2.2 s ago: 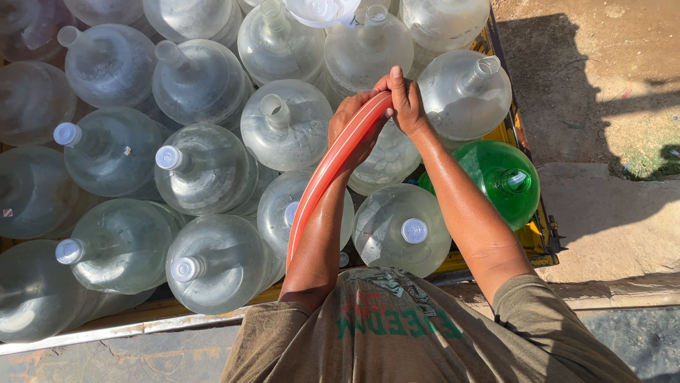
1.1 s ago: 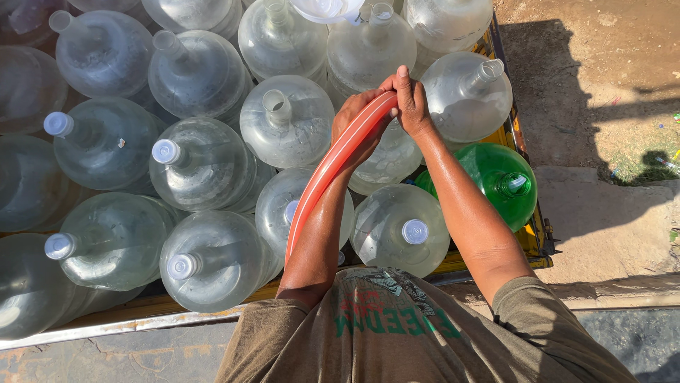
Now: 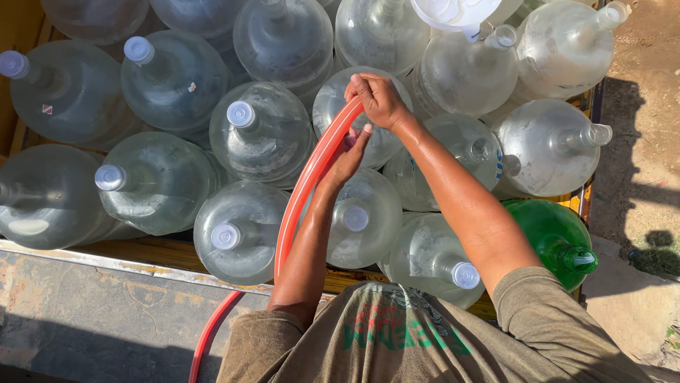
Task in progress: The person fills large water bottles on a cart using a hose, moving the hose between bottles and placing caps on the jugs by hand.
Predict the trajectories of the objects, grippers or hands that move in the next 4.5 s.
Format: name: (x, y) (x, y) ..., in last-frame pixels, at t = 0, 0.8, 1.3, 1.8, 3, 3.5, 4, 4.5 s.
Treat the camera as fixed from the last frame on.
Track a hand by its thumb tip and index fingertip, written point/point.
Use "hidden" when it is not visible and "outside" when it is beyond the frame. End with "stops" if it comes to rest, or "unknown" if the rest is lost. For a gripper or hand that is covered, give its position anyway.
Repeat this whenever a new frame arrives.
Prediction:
orange hose with white stripes: (309, 176) (310, 155) (310, 155) (300, 167) (276, 158) (316, 175) (323, 174) (322, 170)
left hand: (377, 133)/(360, 133) (498, 138)/(488, 122) (499, 139)/(492, 125) (327, 160)/(329, 147) (347, 97)/(339, 75) (355, 75)/(352, 64) (360, 71)/(350, 63) (370, 74)/(355, 65)
right hand: (357, 71)/(353, 93) (523, 119)/(487, 116) (532, 118)/(498, 118) (395, 84)/(382, 86) (369, 52)/(353, 90) (375, 46)/(357, 83) stops

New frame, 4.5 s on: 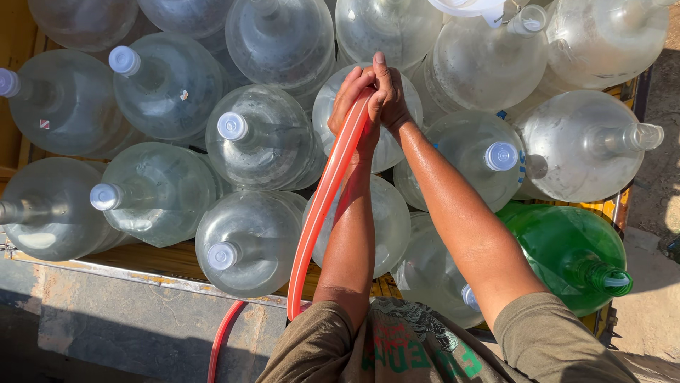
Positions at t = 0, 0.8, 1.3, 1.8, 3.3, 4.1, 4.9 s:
right hand: (385, 58)/(367, 90) (378, 76)/(365, 82) (379, 74)/(365, 82) (385, 62)/(367, 88) stops

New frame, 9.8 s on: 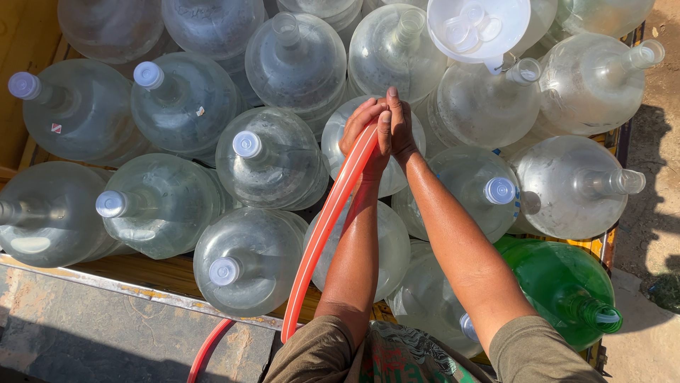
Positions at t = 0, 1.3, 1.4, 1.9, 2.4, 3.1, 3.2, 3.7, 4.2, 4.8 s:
pale blue bottle cap: hidden hidden hidden hidden hidden hidden hidden hidden (485, 53) (415, 109)
right hand: (392, 97)/(385, 121) (392, 99)/(385, 122) (393, 98)/(385, 122) (395, 93)/(385, 122) (397, 93)/(386, 122) (449, 34)/(452, 49) (478, 19)/(479, 21) (497, 37)/(496, 34) (508, 28)/(487, 38) (404, 114)/(404, 105)

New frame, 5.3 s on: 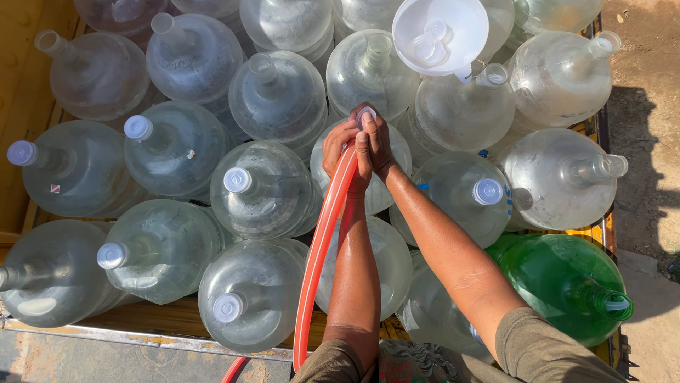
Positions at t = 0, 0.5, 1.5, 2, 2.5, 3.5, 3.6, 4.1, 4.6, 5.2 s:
orange hose with white stripes: (323, 229) (325, 232) (321, 244) (319, 241) (320, 239) (334, 244) (328, 234) (334, 228) (335, 238) (328, 236)
pale blue bottle cap: (365, 116) (363, 116) (353, 125) (371, 112) (362, 113) (375, 193) (376, 199) (393, 117) (404, 156) (434, 110)
left hand: (364, 132)/(360, 132) (373, 144)/(359, 134) (372, 174)/(341, 149) (369, 174)/(364, 161) (350, 179)/(347, 167) (358, 206)/(356, 194) (350, 197)/(348, 186) (360, 183)/(357, 172) (365, 182)/(360, 170) (360, 183)/(354, 171)
right hand: (369, 117)/(354, 122) (364, 113)/(352, 123) (352, 121)/(350, 132) (374, 97)/(362, 114) (365, 98)/(354, 112) (349, 207)/(339, 182) (364, 205)/(359, 185) (395, 109)/(383, 111) (394, 156)/(392, 142) (420, 110)/(429, 103)

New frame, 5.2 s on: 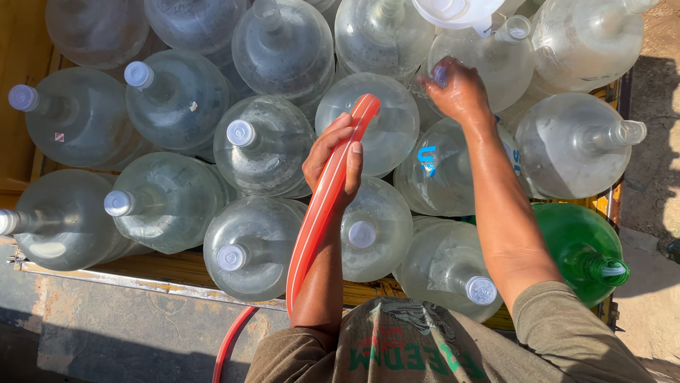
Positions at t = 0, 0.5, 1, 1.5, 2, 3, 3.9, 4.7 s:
orange hose with white stripes: (322, 199) (319, 198) (313, 202) (327, 205) (335, 203) (338, 202) stops
pale blue bottle cap: (440, 76) (372, 85) (366, 87) (370, 92) stops
left hand: (357, 147)/(352, 135) (349, 148)/(342, 133) (342, 150)/(335, 136) (371, 136)/(349, 115) (373, 131)/(351, 112) stops
right hand: (425, 74)/(436, 67) (374, 60)/(360, 75) (364, 57)/(354, 74) (366, 66)/(360, 87) (361, 71)/(360, 89) (367, 66)/(361, 85) stops

